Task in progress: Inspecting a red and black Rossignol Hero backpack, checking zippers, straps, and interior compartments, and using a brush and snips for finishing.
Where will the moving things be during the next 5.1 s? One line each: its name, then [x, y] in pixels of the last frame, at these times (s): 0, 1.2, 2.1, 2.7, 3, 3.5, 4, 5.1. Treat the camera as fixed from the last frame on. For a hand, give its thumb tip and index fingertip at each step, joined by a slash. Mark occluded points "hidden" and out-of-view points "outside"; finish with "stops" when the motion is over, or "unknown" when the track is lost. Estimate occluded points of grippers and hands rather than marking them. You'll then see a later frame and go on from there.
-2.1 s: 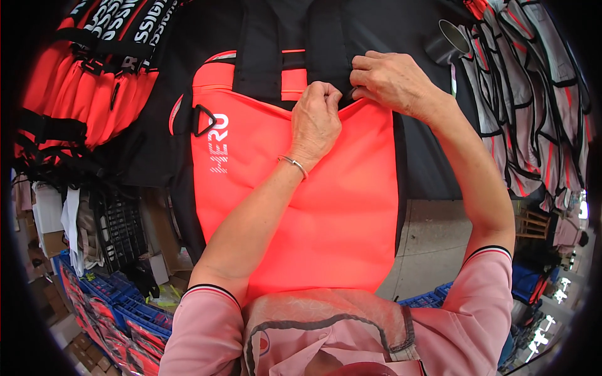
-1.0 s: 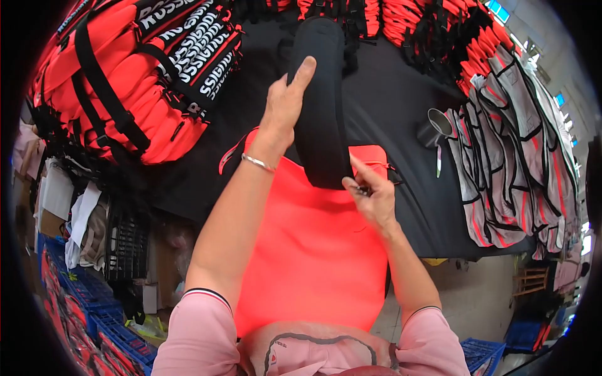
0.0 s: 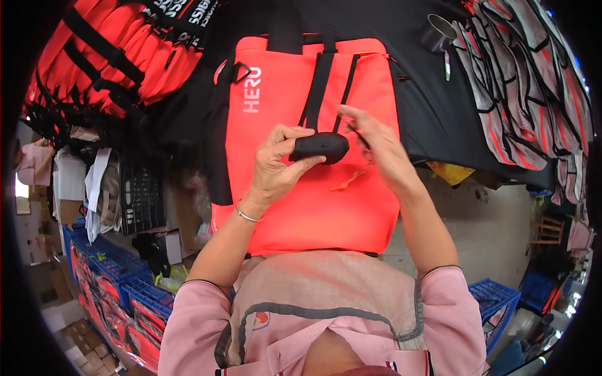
thread snips with orange cord: [359, 136] [360, 156] [364, 181] [338, 165] [340, 170] [327, 206] [324, 209] [356, 199]
left hand: [322, 160]/[319, 141] [325, 173]/[326, 157] [276, 239]/[268, 217] [304, 210]/[307, 200] [295, 192]/[293, 187] [304, 210]/[300, 209] [305, 212]/[302, 209] [259, 64]/[266, 58]
right hand: [349, 124]/[343, 128] [356, 157]/[362, 154] [329, 186]/[328, 180] [313, 174]/[318, 180] [315, 180]/[320, 186] [330, 212]/[340, 203] [332, 213]/[337, 202] [354, 216]/[357, 204]

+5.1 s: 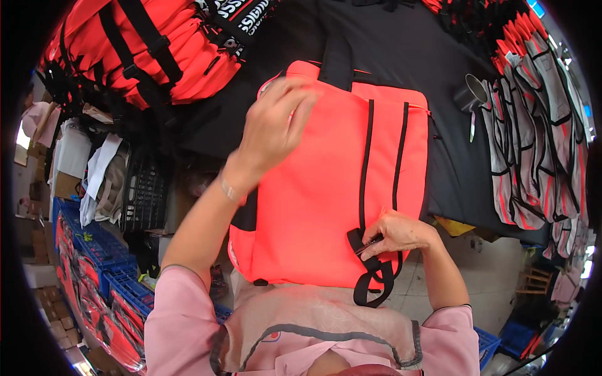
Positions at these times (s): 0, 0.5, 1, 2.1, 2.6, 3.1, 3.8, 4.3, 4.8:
thread snips with orange cord: [370, 244] [360, 77] [359, 109] [329, 91] [352, 75] [362, 88] [359, 89] [359, 88] [362, 61]
left hand: [307, 99]/[314, 95] [315, 98]/[305, 95] [317, 93]/[308, 82] [311, 96]/[318, 98] [323, 81]/[319, 92] [328, 75]/[318, 97] [327, 74]/[325, 94] [330, 77]/[326, 96] [331, 148]/[319, 110]
right hand: [366, 261]/[370, 249] [359, 80]/[361, 80] [356, 114]/[360, 114] [330, 95]/[338, 90] [347, 82]/[354, 80] [360, 91]/[371, 87] [361, 91]/[365, 84] [362, 91]/[368, 86] [352, 70]/[362, 74]

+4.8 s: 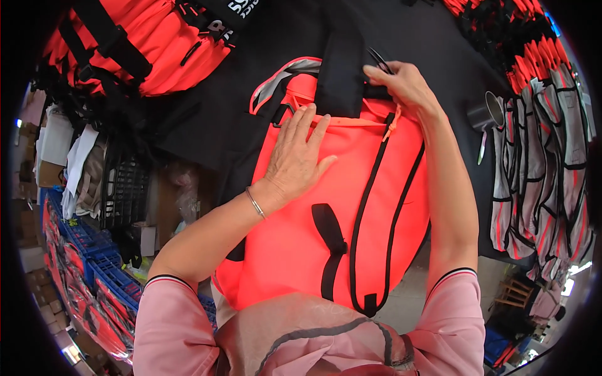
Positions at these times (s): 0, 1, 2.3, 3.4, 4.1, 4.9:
red and black Hero backpack: [329, 196] [326, 191] [342, 215] [331, 207] [333, 217] [338, 230]
thread snips with orange cord: [380, 62] [401, 72] [394, 237] [412, 225] [343, 287] [387, 237]
left hand: [331, 157]/[323, 114] [313, 41]/[322, 40] [350, 235]/[362, 227] [298, 264]/[323, 265] [304, 259]/[292, 262] [328, 276]/[332, 269]
right hand: [367, 70]/[378, 76] [375, 65]/[388, 77] [393, 237]/[398, 229] [396, 228]/[404, 212] [334, 294]/[339, 288] [364, 230]/[367, 237]

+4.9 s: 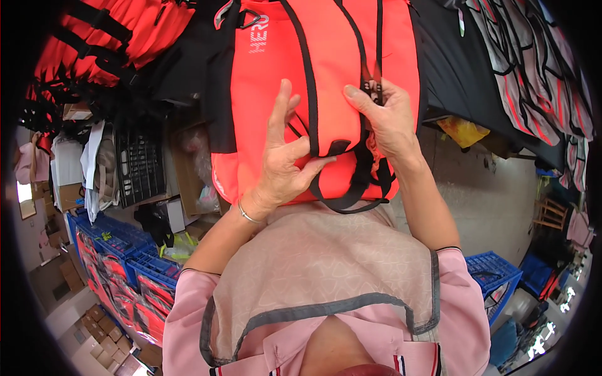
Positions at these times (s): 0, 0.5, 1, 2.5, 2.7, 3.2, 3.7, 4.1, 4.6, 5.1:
thread snips with orange cord: [373, 89] [385, 117] [363, 121] [351, 135] [323, 145] [349, 134] [345, 139] [378, 125] [408, 83] [284, 143]
left hand: [330, 153]/[328, 138] [318, 144]/[316, 145] [332, 140]/[324, 124] [334, 141]/[328, 125] [331, 142]/[325, 127] [338, 145]/[329, 135] [331, 139]/[324, 129] [327, 138]/[328, 126] [232, 173]/[237, 155] [262, 112]/[278, 115]
right hand: [345, 86]/[353, 96] [370, 126]/[383, 101] [357, 130]/[372, 119] [346, 132]/[346, 104] [332, 138]/[328, 119] [348, 136]/[347, 124] [328, 151]/[329, 141] [369, 138]/[376, 121] [395, 85]/[404, 73] [295, 145]/[282, 108]

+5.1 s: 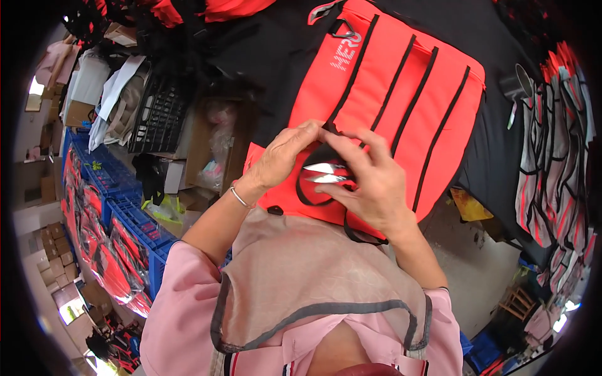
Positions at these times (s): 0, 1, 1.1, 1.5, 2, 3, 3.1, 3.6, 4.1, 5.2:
red and black Hero backpack: [372, 127] [364, 120] [361, 118] [357, 113] [374, 119] stops
thread snips with orange cord: [331, 173] [504, 131] [489, 115] stops
white and green toothbrush: [512, 115] [512, 115] [512, 115] [504, 100] [535, 127] [522, 89] [528, 86] [487, 72] [457, 81] [405, 54]
left hand: [319, 131]/[329, 139] [240, 133]/[238, 139] [226, 135]/[223, 139] [234, 128]/[247, 131] [301, 47]/[311, 44] [402, 120]/[416, 85] [402, 119]/[416, 86] [430, 144]/[435, 97] unknown
right hand: [337, 176]/[344, 141] [498, 128]/[501, 123] [493, 119]/[496, 114] [498, 105]/[500, 109] [525, 145]/[525, 146] [535, 97]/[535, 98] [537, 101]/[536, 102] [504, 98]/[504, 93] [475, 93]/[481, 94] [428, 65]/[432, 65]

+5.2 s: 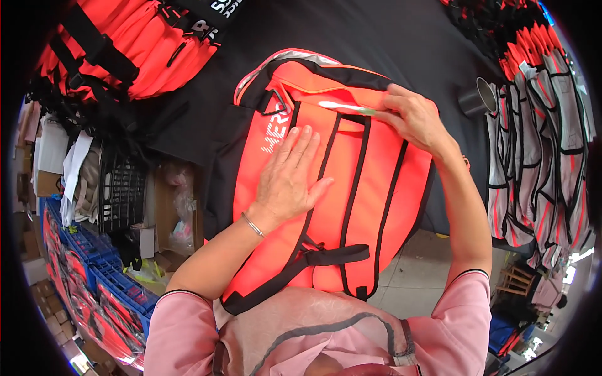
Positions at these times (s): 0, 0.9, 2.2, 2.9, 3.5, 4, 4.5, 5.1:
red and black Hero backpack: [325, 183] [325, 183] [325, 183] [325, 183] [325, 183] [325, 183] [325, 183] [424, 193]
white and green toothbrush: [351, 108] [333, 97] [335, 104] [394, 112] [440, 123] [486, 168] [485, 173] hidden
right hand: [378, 114]/[384, 110] [361, 100]/[370, 97] [366, 108]/[377, 104] [419, 111]/[425, 107] [467, 125]/[469, 119] [486, 186]/[487, 181] [434, 186]/[430, 183] [574, 222]/[562, 181]

